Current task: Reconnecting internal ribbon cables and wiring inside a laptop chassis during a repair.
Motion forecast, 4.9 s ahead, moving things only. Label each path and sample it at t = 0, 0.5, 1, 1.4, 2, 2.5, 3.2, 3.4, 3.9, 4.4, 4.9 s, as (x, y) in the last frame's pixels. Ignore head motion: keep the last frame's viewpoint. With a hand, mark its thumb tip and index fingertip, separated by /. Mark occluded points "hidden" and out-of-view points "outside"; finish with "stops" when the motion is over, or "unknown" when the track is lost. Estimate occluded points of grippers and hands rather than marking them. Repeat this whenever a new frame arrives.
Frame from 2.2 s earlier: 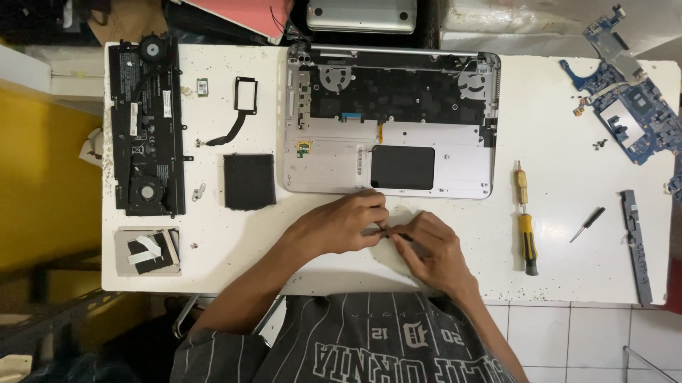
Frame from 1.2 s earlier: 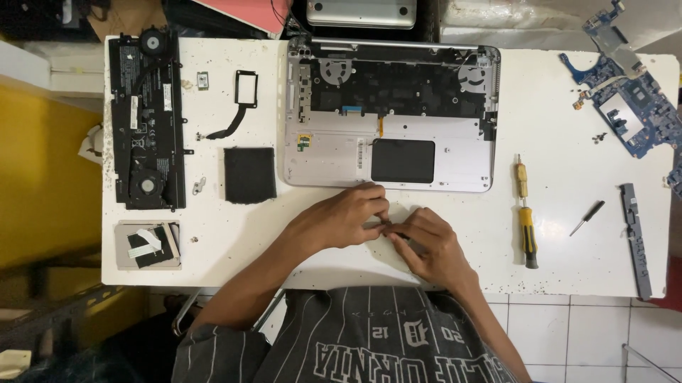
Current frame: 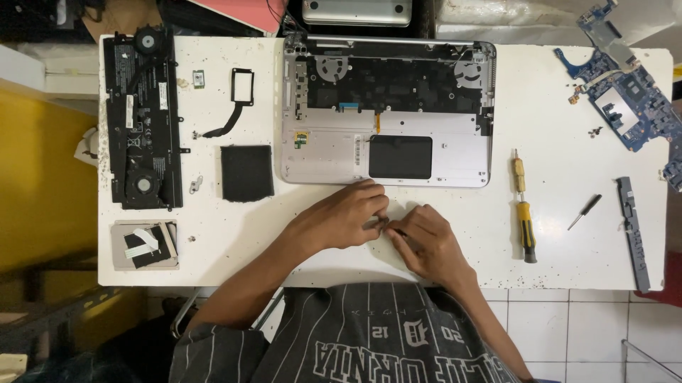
right hand: (385, 231)/(385, 226) (386, 228)/(385, 225) (384, 228)/(384, 226) (390, 219)/(389, 218) (392, 219)/(390, 216) (395, 213)/(395, 213) (395, 217)/(392, 216) (394, 217)/(392, 216) (385, 227)/(384, 224) (389, 223)/(388, 220) (392, 221)/(390, 218)

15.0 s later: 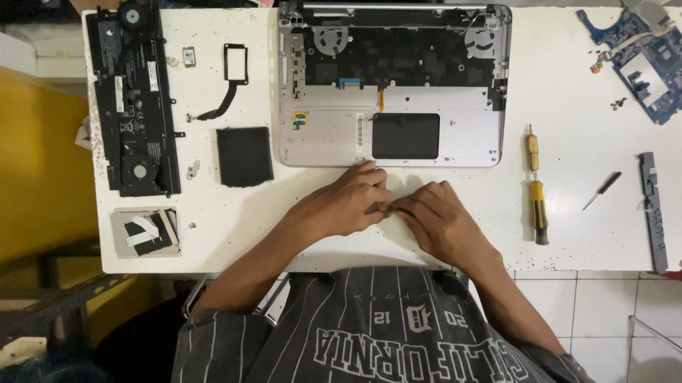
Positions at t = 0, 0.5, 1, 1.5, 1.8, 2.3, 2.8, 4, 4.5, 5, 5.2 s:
right hand: (395, 211)/(391, 207) (401, 213)/(393, 209) (409, 210)/(396, 208) (409, 201)/(398, 200) (402, 210)/(391, 212) (403, 208)/(393, 210) (408, 200)/(396, 204) (404, 204)/(389, 208) (412, 197)/(397, 201) stops

